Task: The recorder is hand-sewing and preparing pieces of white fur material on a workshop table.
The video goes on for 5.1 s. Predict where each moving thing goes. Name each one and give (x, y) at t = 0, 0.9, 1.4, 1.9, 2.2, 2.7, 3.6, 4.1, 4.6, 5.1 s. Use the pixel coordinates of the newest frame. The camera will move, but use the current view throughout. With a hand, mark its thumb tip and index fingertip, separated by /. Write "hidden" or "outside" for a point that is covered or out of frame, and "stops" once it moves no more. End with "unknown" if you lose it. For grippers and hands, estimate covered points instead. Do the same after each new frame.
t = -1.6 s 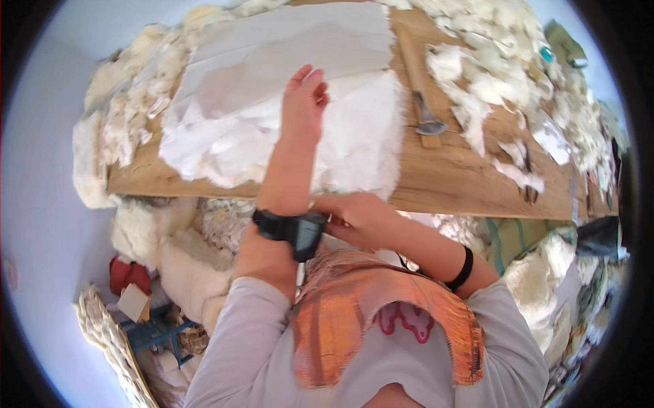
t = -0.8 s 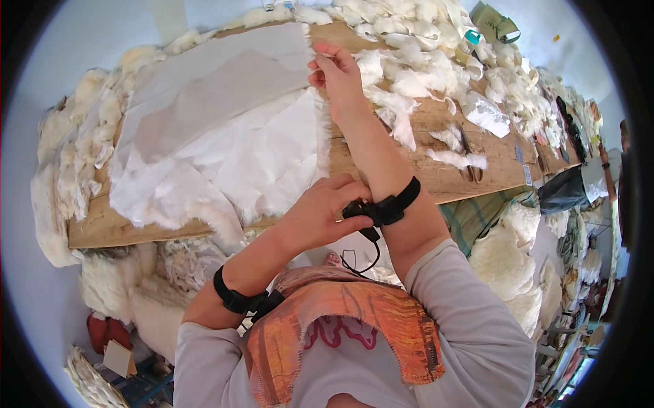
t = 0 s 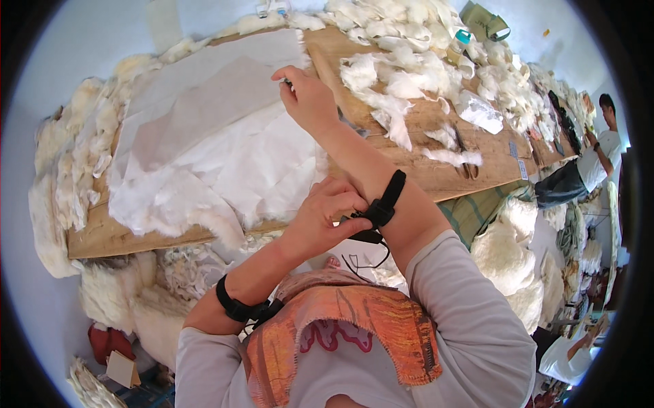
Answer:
left hand: (364, 225)/(361, 213) (326, 210)/(321, 202) (323, 196)/(320, 192) (320, 187)/(322, 177) (329, 197)/(329, 184) (323, 213)/(348, 209) (322, 220)/(315, 214) (337, 209)/(352, 194) (284, 200)/(318, 208) (307, 203)/(333, 206)
right hand: (285, 87)/(279, 81) (245, 156)/(237, 156) (257, 158)/(250, 159) (254, 198)/(255, 192) (242, 244)/(243, 238) (235, 303)/(236, 296) (249, 330)/(242, 324) (96, 330)/(82, 343) (185, 131)/(174, 132) (241, 140)/(233, 139)

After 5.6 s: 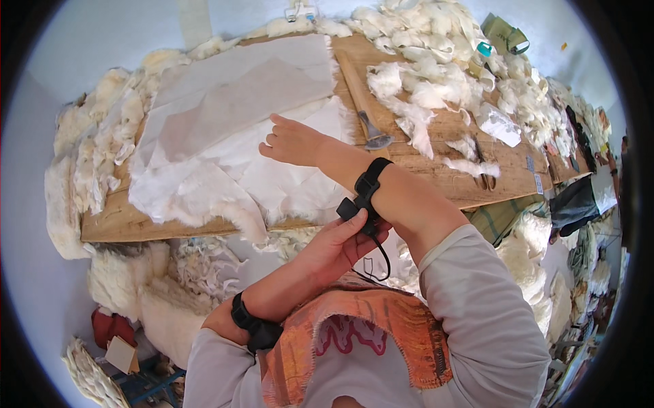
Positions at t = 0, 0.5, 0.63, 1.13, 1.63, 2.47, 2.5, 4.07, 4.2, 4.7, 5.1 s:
long wooden straightedge: (360, 98) (360, 98) (360, 98) (360, 98) (360, 98) (360, 98) (360, 98) (355, 14) (313, 24) (234, 164) (220, 104)
half-moon metal fur knife: (374, 135) (374, 135) (374, 135) (374, 135) (374, 135) (374, 135) (374, 135) (406, 79) (363, 67) (282, 162) (260, 115)
large pieced white fur sheet: (243, 170) (243, 170) (243, 170) (243, 170) (243, 170) (243, 170) (243, 170) (206, 158) (205, 166) (229, 181) (227, 179)
left hand: (360, 207)/(379, 208) (372, 229)/(385, 222) (362, 227)/(362, 212) (336, 200)/(332, 190) (298, 210)/(303, 187) (229, 191)/(214, 165) (231, 192)/(216, 166) (163, 214)/(171, 203) (174, 200)/(179, 185) (187, 234)/(181, 223) (179, 172)/(179, 168)
right hand: (279, 148)/(271, 147) (277, 148)/(268, 147) (265, 158)/(256, 158) (281, 131)/(272, 131) (297, 104)/(289, 97) (353, 136)/(350, 128) (336, 144)/(331, 136) (388, 89)/(382, 66) (346, 76)/(327, 50) (284, 172)/(264, 164) (255, 134)/(236, 116)

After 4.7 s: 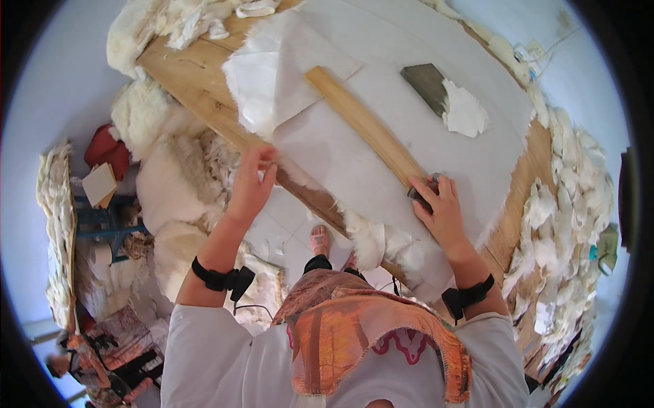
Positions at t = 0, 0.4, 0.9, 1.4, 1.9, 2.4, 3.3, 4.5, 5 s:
long wooden straightedge: (380, 141) (452, 99) (374, 113) (374, 113) (374, 113) (374, 113) (389, 118) (393, 144) (393, 144)
half-moon metal fur knife: (424, 190) (479, 169) (411, 145) (319, 120) (317, 112) (326, 148) (423, 160) (377, 190) (367, 198)
large pieced white fur sheet: (363, 153) (364, 152) (345, 139) (336, 125) (331, 124) (338, 129) (381, 157) (363, 156) (375, 166)
left hand: (273, 168)/(275, 152) (322, 97)/(324, 90) (277, 126)/(278, 115) (291, 135)/(286, 127) (298, 136)/(296, 131) (280, 130)/(276, 128) (377, 199)/(393, 181) (362, 216)/(362, 208) (357, 223)/(359, 215)
right hand: (419, 203)/(413, 180) (460, 181)/(464, 144) (400, 153)/(397, 133) (305, 120)/(301, 119) (303, 119)/(304, 120) (310, 155)/(313, 154) (417, 169)/(410, 139) (367, 195)/(359, 194) (350, 194)/(339, 190)

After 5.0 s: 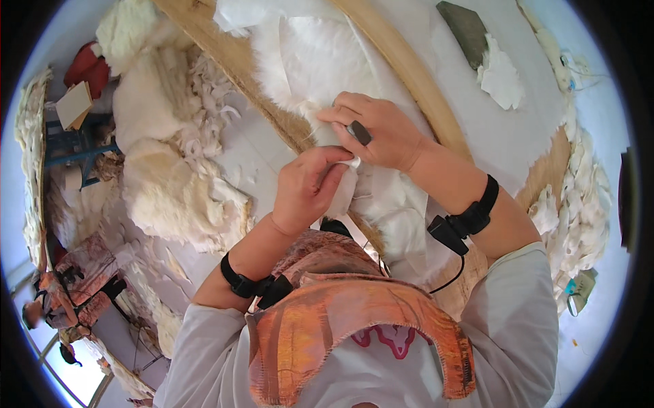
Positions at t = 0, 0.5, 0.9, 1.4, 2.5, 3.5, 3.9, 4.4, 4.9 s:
long wooden straightedge: (414, 69) (414, 69) (387, 39) (497, 13) (485, 107) stops
half-moon metal fur knife: (357, 135) (351, 88) (424, 103) (518, 121) (485, 194) stops
large pieced white fur sheet: (373, 102) (378, 86) stops
narrow white fur offcut: (343, 189) (298, 217) hidden hidden hidden hidden hidden hidden hidden
small cream fur piece: hidden hidden (557, 215) (557, 215) (551, 207) (352, 110) (360, 109) (547, 188) (539, 188)
ragged cream fur scrap: hidden hidden hidden (545, 259) (545, 259) (545, 259) (545, 259) (545, 259) (534, 247)
left hand: (337, 165)/(340, 155) (263, 216)/(268, 200) (230, 109)/(234, 70) (350, 116)/(365, 113) (404, 76)/(433, 60) (270, 100)/(298, 105) (271, 120)/(289, 126) (300, 126)/(313, 129) (350, 196)/(373, 198)
right hand: (333, 125)/(321, 117) (326, 85)/(316, 92) (409, 112)/(407, 83) (483, 127)/(506, 84) (566, 222)/(564, 209) (375, 197)/(375, 182) (365, 168)/(372, 159) (540, 247)/(548, 246) (517, 241)/(524, 241)

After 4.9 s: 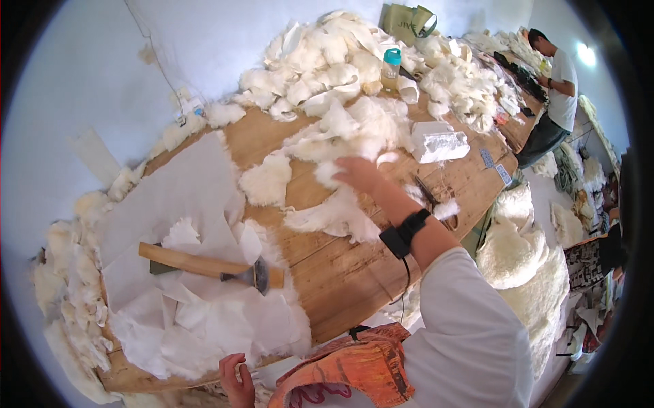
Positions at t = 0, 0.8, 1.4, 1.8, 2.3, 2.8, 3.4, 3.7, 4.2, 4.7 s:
triangular cream fur piece: (380, 117) (375, 117) (291, 250) (243, 297) (241, 323) (232, 356) outside (157, 390) (140, 377) (146, 376)
ragged cream fur scrap: (339, 155) (336, 171) (336, 171) (336, 171) (336, 171) hidden hidden hidden hidden hidden
left hand: (242, 367)/(241, 358) (248, 363)/(244, 355) (269, 308)/(270, 271) (219, 324)/(213, 304) (269, 352)/(264, 333) (246, 357)/(237, 352) (167, 403)/(165, 398) (144, 375)/(142, 373) (127, 349)/(122, 339) (138, 357)/(142, 354)
right hand: (337, 177)/(339, 164) (380, 133)/(387, 124) (305, 197)/(286, 210) (267, 254)/(272, 251) (282, 260)/(279, 258) (275, 350)/(268, 343) (204, 399)/(203, 395) (187, 388)/(186, 383) (179, 385)/(187, 381) (181, 377)/(167, 367)

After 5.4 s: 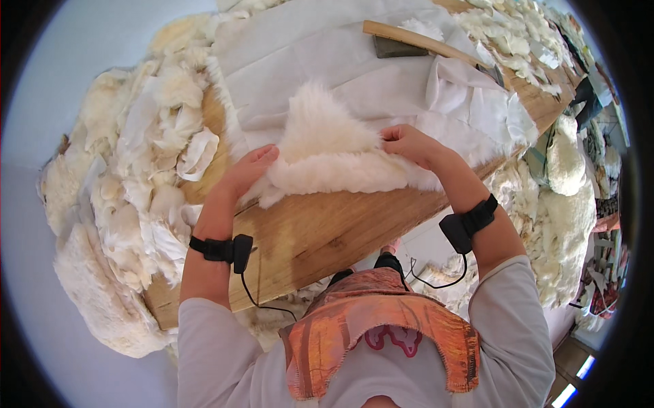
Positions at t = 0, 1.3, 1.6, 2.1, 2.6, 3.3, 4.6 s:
large pieced white fur sheet: (373, 117) (373, 114) (370, 114) (368, 119) (368, 144) stops
triangular cream fur piece: (323, 131) (325, 127) (322, 122) (320, 129) (302, 184) (311, 254) (335, 240)
left hand: (282, 160)/(287, 147) (296, 177)/(293, 160) (292, 169)/(284, 160) (281, 194)/(280, 183) (230, 211)/(227, 211) (283, 234)/(281, 223) (319, 224)/(305, 214)
right hand: (379, 152)/(368, 147) (372, 167)/(374, 160) (376, 145)/(371, 134) (378, 158)/(373, 151) (378, 184)/(377, 179) (373, 241)/(375, 238) (388, 237)/(392, 243)

